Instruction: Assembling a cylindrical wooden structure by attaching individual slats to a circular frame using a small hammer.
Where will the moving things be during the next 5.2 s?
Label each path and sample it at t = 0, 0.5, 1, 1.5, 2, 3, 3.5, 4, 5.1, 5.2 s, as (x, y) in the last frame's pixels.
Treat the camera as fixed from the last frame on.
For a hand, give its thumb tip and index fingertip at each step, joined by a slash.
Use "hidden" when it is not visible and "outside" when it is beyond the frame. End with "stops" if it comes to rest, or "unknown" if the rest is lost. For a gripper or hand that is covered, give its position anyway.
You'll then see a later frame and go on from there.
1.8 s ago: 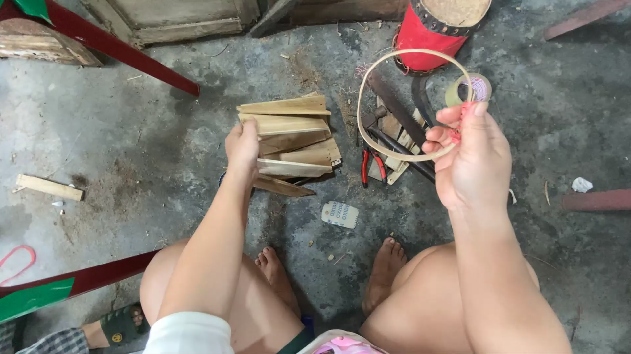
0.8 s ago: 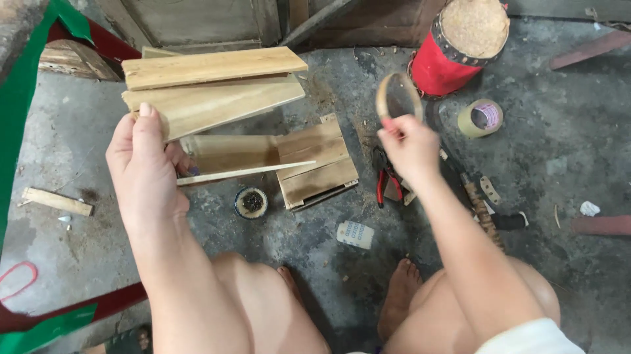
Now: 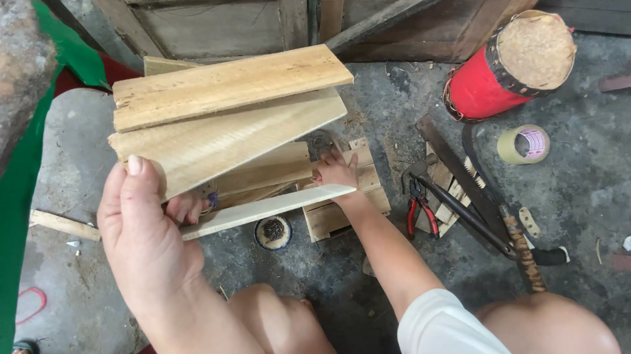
cylindrical assembly of wooden slats: (233, 140) (257, 166) (352, 235) (355, 236) (345, 236) (345, 224) stops
bamboo hoop tied with red string: (325, 152) (351, 193) (450, 245) (452, 249) (437, 235) (428, 225) (422, 222) (410, 210) (409, 187) (407, 184)
left hand: (133, 162)/(154, 151) (143, 179)/(163, 187) (251, 231)/(267, 235) (300, 209)/(302, 217) (309, 203)/(309, 209) (299, 201)/(300, 206) (290, 201)/(294, 206) (291, 199)/(295, 206) (293, 199)/(299, 211) (295, 199)/(300, 210)
right hand: (317, 180)/(319, 172) (350, 207)/(347, 201) (422, 222)/(424, 229) (422, 225)/(425, 228) (394, 226)/(408, 232) (389, 229)/(402, 234) (380, 226)/(384, 231) (382, 214)/(385, 214) (376, 219)/(383, 211) (377, 212)/(384, 205)

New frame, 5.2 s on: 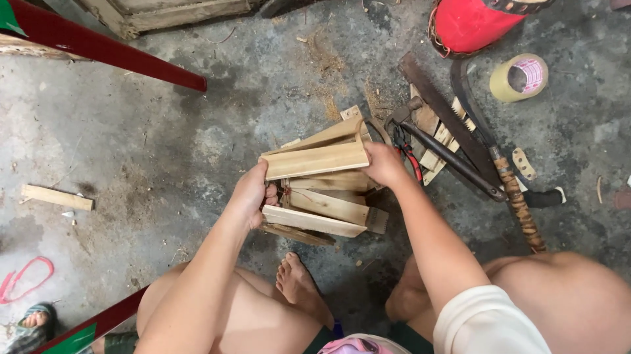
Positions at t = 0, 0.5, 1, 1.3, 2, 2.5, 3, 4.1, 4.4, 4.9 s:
bamboo hoop tied with red string: (374, 141) (379, 120) (381, 159) (391, 160) (416, 159) stops
left hand: (261, 160)/(270, 170) (267, 155)/(273, 165) (271, 160)/(281, 170) (269, 162)/(280, 170) (270, 161)/(279, 167) (262, 162)/(273, 168) (264, 163)/(276, 170) (255, 158)/(274, 173) (289, 178)/(278, 165) (292, 159)/(281, 160)
right hand: (360, 169)/(368, 162) (361, 144)/(370, 147) (355, 175)/(370, 172) (361, 166)/(369, 162) (386, 161)/(395, 165) (364, 173)/(364, 171) (344, 195)/(343, 176) (350, 189)/(333, 170) (351, 185)/(333, 168) (352, 177)/(336, 170)

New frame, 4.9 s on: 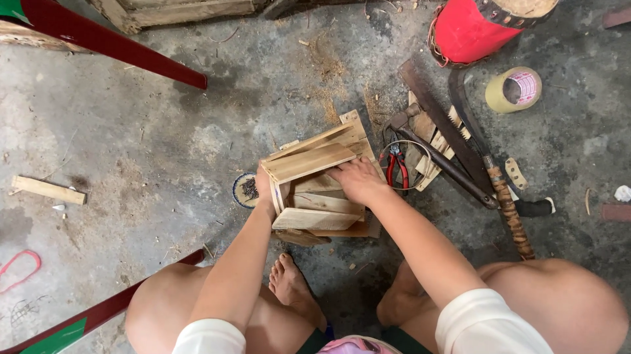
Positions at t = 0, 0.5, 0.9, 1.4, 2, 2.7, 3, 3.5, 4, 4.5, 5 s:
left hand: (286, 162)/(275, 162) (267, 151)/(268, 159) (280, 167)/(279, 154) (276, 158)/(276, 151) (273, 155)/(274, 151) (234, 152)/(234, 148) (314, 210)/(311, 179) (306, 188)/(305, 168) (307, 182)/(306, 166) (309, 183)/(307, 164) (312, 183)/(311, 165)
right hand: (346, 181)/(330, 174) (346, 177)/(333, 177) (347, 176)/(335, 178) (344, 176)/(336, 179) (345, 190)/(340, 179) (352, 187)/(352, 170) (354, 190)/(355, 169) (414, 177)/(425, 175) (385, 188)/(389, 179) (355, 165)/(364, 142) (395, 162)/(400, 155)

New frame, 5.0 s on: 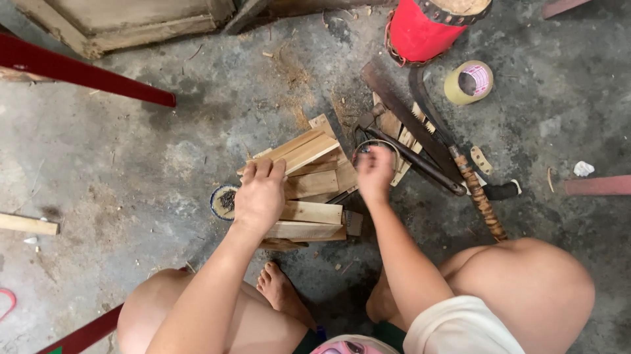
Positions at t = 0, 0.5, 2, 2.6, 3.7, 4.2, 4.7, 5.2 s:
bamboo hoop tied with red string: (376, 161) (378, 159) (336, 176) stops
left hand: (285, 180)/(282, 162) (284, 176)/(280, 160) (276, 174)/(279, 165) (311, 194)/(315, 195) (206, 192)/(207, 192) (235, 202)/(225, 201) (222, 198)/(221, 199) (225, 200)/(224, 200)
right hand: (363, 155)/(367, 148) (387, 169)/(388, 170) (332, 203)/(330, 203) (327, 203)/(328, 200) stops

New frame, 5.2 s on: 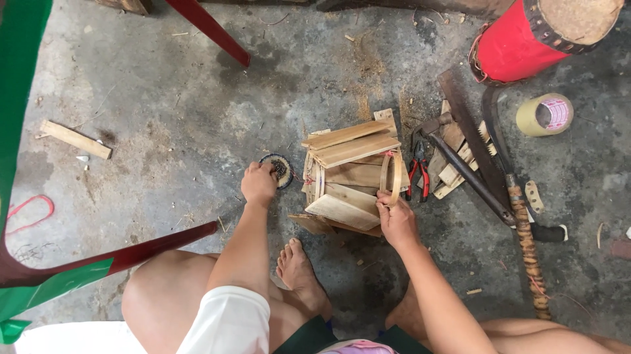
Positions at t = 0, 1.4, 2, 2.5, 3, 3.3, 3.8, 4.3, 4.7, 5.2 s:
left hand: (274, 174)/(273, 174) (269, 167)/(267, 165) (280, 172)/(276, 173) (273, 162)/(269, 156) (317, 177)/(322, 163) (392, 198)/(387, 193) (375, 176)/(377, 178) (366, 177)/(369, 180) (368, 180)/(369, 181) (372, 182)/(373, 182)

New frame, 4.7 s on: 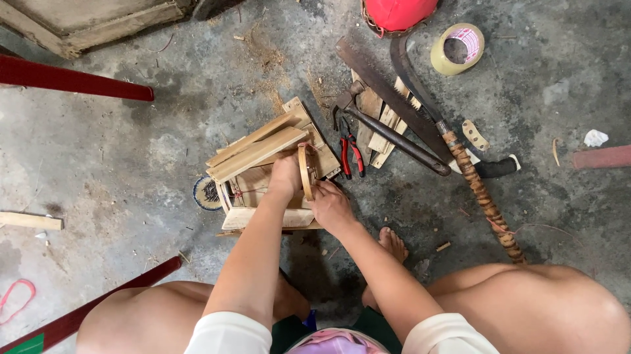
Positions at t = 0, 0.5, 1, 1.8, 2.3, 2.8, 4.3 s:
small claw hammer: (392, 137) (392, 137) (392, 137) (374, 134) (391, 141) (367, 204) (394, 175)
right hand: (307, 199)/(310, 189) (307, 198)/(309, 190) (306, 203)/(308, 189) (373, 148)/(380, 125) (377, 149)/(384, 156) (348, 202)/(347, 192) (363, 156)/(368, 143)

